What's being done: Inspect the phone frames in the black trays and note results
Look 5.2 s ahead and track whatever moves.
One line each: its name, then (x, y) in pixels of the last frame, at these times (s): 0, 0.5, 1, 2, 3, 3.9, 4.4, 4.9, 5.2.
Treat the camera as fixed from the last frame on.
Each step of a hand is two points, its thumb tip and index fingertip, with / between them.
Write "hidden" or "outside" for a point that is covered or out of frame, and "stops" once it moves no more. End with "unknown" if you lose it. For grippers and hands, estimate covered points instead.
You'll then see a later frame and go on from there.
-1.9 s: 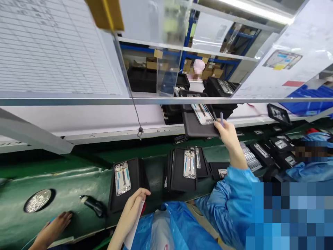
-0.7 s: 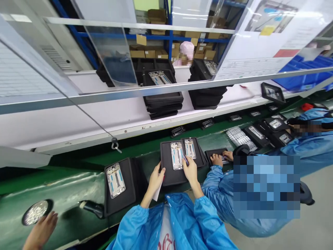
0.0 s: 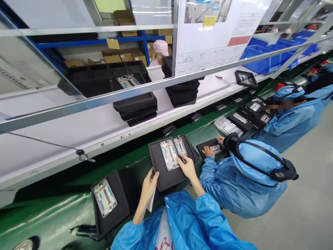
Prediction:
purple tweezers: (182, 158) (204, 145) (196, 146) (181, 175) (203, 158) (153, 173) (131, 175) (111, 192) (104, 196)
small white sheet with red backing: (152, 199) (184, 169) (186, 178) (158, 197) (178, 175) (143, 192) (117, 211) (106, 223) (103, 228)
black tray with phone frame: (167, 162) (193, 148) (186, 147) (182, 144) stops
black tray with phone frame: hidden (167, 163) (167, 163) (166, 164) (185, 146) (176, 147) stops
left hand: (157, 169)/(158, 166) (187, 153)/(183, 151) (186, 157)/(184, 155) (160, 173)/(157, 171) (178, 155)/(175, 153) (129, 172)/(141, 172) (108, 196)/(113, 192) (105, 205)/(107, 203) (98, 206)/(105, 196)
right hand: (175, 155)/(177, 154) (200, 140)/(201, 139) (192, 142)/(192, 142) (174, 171)/(174, 172) (194, 152)/(193, 154) (138, 178)/(143, 180) (124, 181)/(122, 184) (103, 195)/(102, 192) (95, 203)/(100, 195)

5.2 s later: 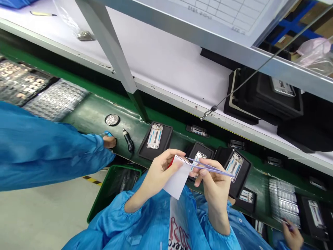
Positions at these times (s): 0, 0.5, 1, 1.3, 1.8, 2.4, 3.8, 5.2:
purple tweezers: (209, 167) (212, 178) (211, 184) (212, 185) (212, 182) (190, 148) (162, 141) (261, 226)
small white sheet with red backing: (177, 177) (175, 172) (174, 171) (174, 171) (172, 171) (160, 162) (148, 158) (219, 196)
left hand: (185, 161)/(184, 155) (179, 160)/(179, 156) (177, 160)/(180, 160) (177, 159)/(179, 161) (175, 158)/(177, 160) (160, 150)/(163, 153) (147, 152)/(150, 153) (224, 185)/(221, 186)
right hand: (202, 166)/(200, 160) (193, 171)/(197, 165) (193, 174)/(196, 169) (199, 177)/(202, 171) (251, 188)/(258, 193) (181, 144)/(182, 147) (153, 141)/(157, 144) (238, 205)/(251, 206)

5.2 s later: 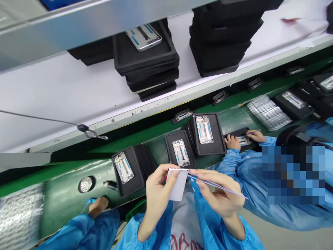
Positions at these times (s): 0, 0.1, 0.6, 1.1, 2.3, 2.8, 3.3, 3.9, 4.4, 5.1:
purple tweezers: (216, 185) (215, 185) (205, 182) (172, 168) (141, 167) (142, 172) (184, 171) (163, 177) (138, 169) (137, 170)
small white sheet with red backing: (177, 184) (177, 184) (170, 184) (152, 187) (124, 192) (143, 193) (161, 193) (146, 204) (134, 193) (135, 191)
black tray with phone frame: (128, 171) (128, 171) (128, 171) (128, 171) (129, 168) (130, 172) (166, 163) (178, 153) stops
left hand: (177, 169)/(178, 170) (176, 169)/(178, 170) (170, 167)/(172, 170) (148, 173)/(152, 175) (117, 184)/(123, 189) unknown
right hand: (196, 177)/(195, 176) (194, 176)/(192, 175) (185, 175)/(181, 175) (160, 169)/(162, 170) (134, 169)/(135, 171) (135, 174)/(132, 174) (177, 169)/(177, 167) (154, 178)/(158, 176) (130, 174)/(137, 170) (129, 174)/(136, 171)

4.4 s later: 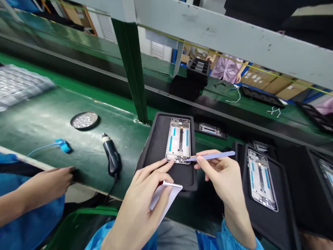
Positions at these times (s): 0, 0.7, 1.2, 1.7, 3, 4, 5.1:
purple tweezers: (211, 156) (210, 157) (206, 164) (331, 249) outside (205, 165) (209, 172)
small white sheet with red backing: (168, 199) (167, 196) (187, 221) outside outside (161, 203) (161, 203)
black tray with phone frame: (171, 149) (171, 149) (168, 152) (237, 181) (280, 202) stops
right hand: (194, 152)/(195, 158) (192, 152)/(194, 158) (196, 160)/(194, 157) (307, 224)/(286, 208) (247, 243)/outside (189, 160)/(190, 165) (190, 167)/(190, 169)

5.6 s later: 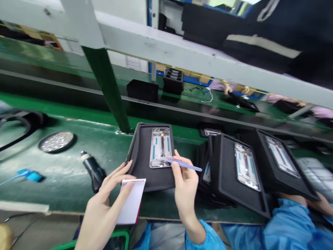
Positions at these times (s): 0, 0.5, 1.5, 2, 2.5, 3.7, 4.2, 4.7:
purple tweezers: (182, 164) (257, 194) (234, 219) (221, 210) (175, 163) (178, 164) (177, 161) (295, 206)
small white sheet with red backing: (131, 201) (142, 207) (177, 225) (169, 217) (139, 203) (134, 203) (125, 202) (196, 224)
black tray with phone frame: (153, 156) (201, 162) (247, 169) stops
black tray with phone frame: hidden (148, 154) (148, 154) (148, 154) (148, 154) (148, 154) (150, 152) (221, 160)
right hand: (172, 160)/(169, 159) (242, 181)/(233, 176) (203, 205)/(206, 210) (192, 198)/(194, 202) (161, 162)/(165, 166) (165, 162)/(167, 164) (167, 157)/(164, 156) (270, 186)/(260, 179)

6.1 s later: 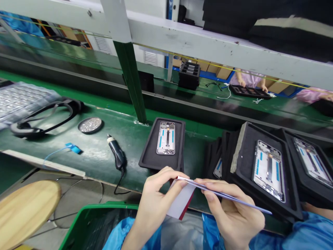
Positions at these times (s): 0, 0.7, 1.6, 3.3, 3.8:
purple tweezers: (229, 197) (197, 155) (185, 147) outside outside
small white sheet with red backing: (181, 199) (159, 180) (158, 175) hidden (321, 243)
black tray with phone frame: (164, 144) (164, 144) (164, 144) (258, 172) outside
left hand: (184, 176)/(190, 182) (163, 165)/(167, 169) (160, 162)/(165, 166) unknown
right hand: (202, 186)/(204, 185) (183, 150)/(183, 154) (172, 143)/(175, 149) (328, 202)/(310, 188) outside

